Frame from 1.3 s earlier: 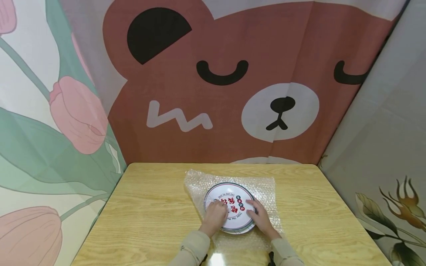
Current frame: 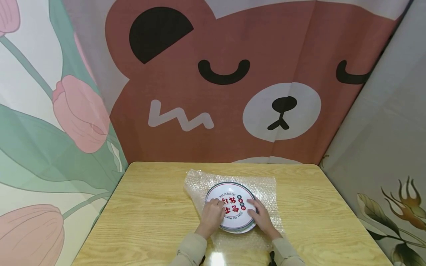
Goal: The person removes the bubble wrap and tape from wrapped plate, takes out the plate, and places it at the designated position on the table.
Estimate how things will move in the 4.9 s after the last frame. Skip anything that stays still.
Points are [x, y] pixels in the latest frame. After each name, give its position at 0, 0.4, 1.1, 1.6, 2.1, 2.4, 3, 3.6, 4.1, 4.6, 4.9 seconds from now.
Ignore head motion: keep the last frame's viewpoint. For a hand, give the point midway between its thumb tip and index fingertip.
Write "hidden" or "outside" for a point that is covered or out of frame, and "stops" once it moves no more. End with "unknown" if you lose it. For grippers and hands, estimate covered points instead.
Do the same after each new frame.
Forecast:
left hand: [225, 208] [223, 209] [219, 208] [215, 210] [211, 210] [207, 209] [203, 212] [198, 213] [198, 219] [196, 227] [194, 229]

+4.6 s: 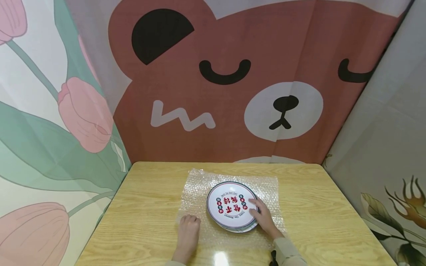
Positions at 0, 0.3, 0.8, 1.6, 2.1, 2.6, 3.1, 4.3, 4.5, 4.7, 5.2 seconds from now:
left hand: [198, 225] [196, 227] [195, 231] [197, 231] [205, 224] [214, 218] [214, 217] [214, 216] [214, 216] [214, 217] [214, 220]

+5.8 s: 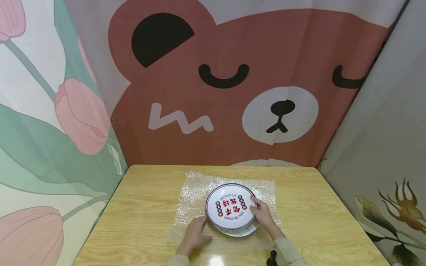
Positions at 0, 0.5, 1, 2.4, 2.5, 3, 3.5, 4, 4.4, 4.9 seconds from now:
white plate with red Chinese characters: [231, 206] [234, 203] [240, 202] [251, 201] [251, 201] [253, 202] [255, 201] [259, 202] [262, 202] [268, 203]
right hand: [253, 202] [257, 201] [263, 201] [274, 202] [275, 202] [277, 203] [279, 203] [282, 205] [286, 206] [291, 208]

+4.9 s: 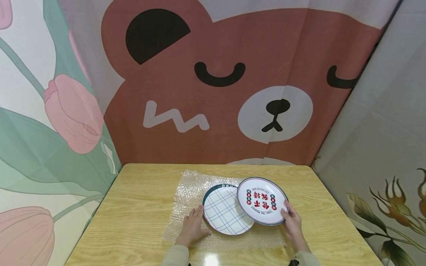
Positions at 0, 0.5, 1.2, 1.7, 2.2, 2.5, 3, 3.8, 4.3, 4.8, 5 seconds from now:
white plate with red Chinese characters: [263, 201] [267, 202] [275, 203] [281, 204] [283, 206] [286, 207] [289, 207] stops
right hand: [286, 206] [290, 207] [298, 210] [303, 212] [306, 213] [308, 215] [312, 216] [313, 218] stops

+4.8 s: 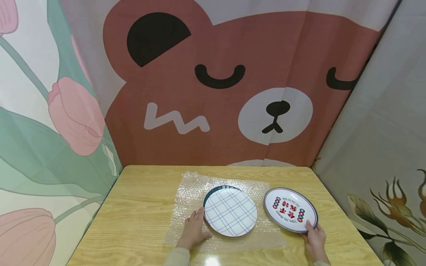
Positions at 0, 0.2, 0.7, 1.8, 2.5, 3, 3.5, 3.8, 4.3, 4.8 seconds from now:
right hand: [315, 221] [316, 221] [317, 222] [316, 228] [315, 230] [321, 225] [316, 221] [314, 219] [303, 217] [292, 218]

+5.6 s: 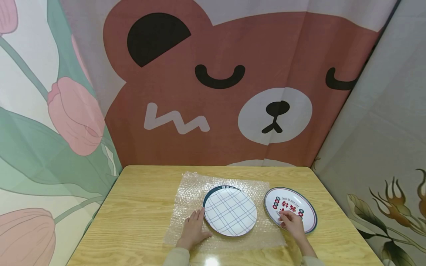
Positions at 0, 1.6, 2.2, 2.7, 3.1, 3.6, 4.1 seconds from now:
right hand: [283, 215] [267, 215] [260, 214] [258, 214] [253, 217] stops

